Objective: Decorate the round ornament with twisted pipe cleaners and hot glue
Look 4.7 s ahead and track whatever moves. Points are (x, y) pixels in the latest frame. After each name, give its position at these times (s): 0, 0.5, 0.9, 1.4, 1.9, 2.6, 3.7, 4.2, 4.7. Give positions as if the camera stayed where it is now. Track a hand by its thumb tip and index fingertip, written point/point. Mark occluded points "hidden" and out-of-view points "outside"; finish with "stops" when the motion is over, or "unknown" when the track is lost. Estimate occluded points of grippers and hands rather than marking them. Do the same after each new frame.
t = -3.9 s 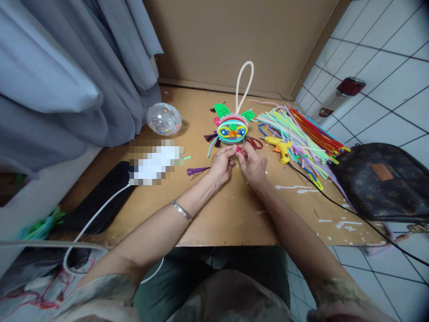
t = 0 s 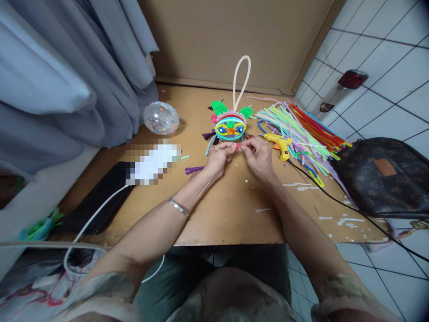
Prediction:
right hand: (242, 146)/(240, 150) (236, 149)/(233, 155) (235, 146)/(233, 149) (244, 144)/(238, 147) (236, 148)/(231, 144) (235, 148)/(229, 149) (238, 149)/(233, 148) (240, 147)/(237, 151) (234, 150)/(230, 153)

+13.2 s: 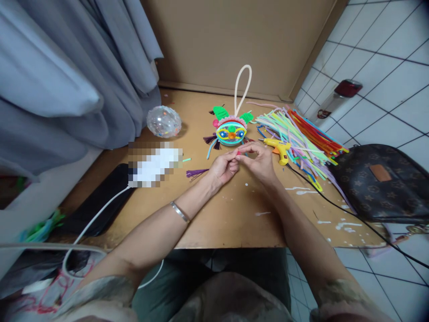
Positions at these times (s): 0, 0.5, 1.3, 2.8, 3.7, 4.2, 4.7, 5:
yellow hot glue gun: (280, 148) (280, 148) (280, 148) (277, 145) (281, 137) (269, 147) stops
left hand: (240, 151)/(236, 153) (244, 150)/(235, 155) (247, 152)/(240, 154) (241, 148)/(234, 150) (237, 145)/(229, 148) stops
right hand: (236, 155)/(238, 155) (240, 152)/(238, 155) (248, 149)/(241, 152) (273, 146)/(286, 147) (270, 148)/(281, 144) (264, 157)/(272, 151) stops

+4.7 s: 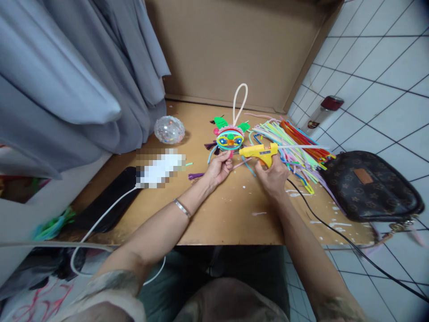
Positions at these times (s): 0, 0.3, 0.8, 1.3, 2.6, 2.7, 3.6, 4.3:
yellow hot glue gun: (262, 153) (262, 153) (261, 153) (263, 153) (262, 153) (263, 153) (265, 153) (281, 148)
right hand: (260, 162)/(267, 155) (260, 162)/(266, 155) (260, 162)/(266, 156) (261, 162)/(267, 156) (261, 162)/(266, 156) (262, 162)/(267, 156) (263, 162)/(268, 157) (273, 158)/(278, 156)

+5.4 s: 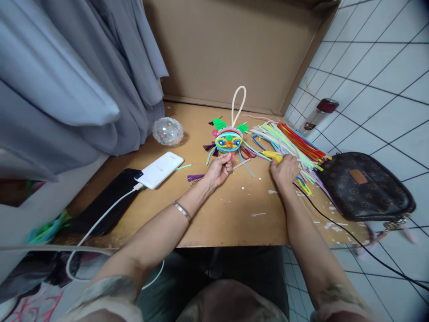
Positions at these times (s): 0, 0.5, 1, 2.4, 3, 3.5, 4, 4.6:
yellow hot glue gun: (276, 157) (285, 146) (264, 148) (270, 159) stops
right hand: (274, 162)/(281, 159) (284, 160)/(291, 150) (269, 152)/(276, 144) (241, 153)/(237, 154) (238, 158)/(234, 160) (238, 159)/(231, 161) (234, 163)/(229, 158) (229, 160)/(232, 164)

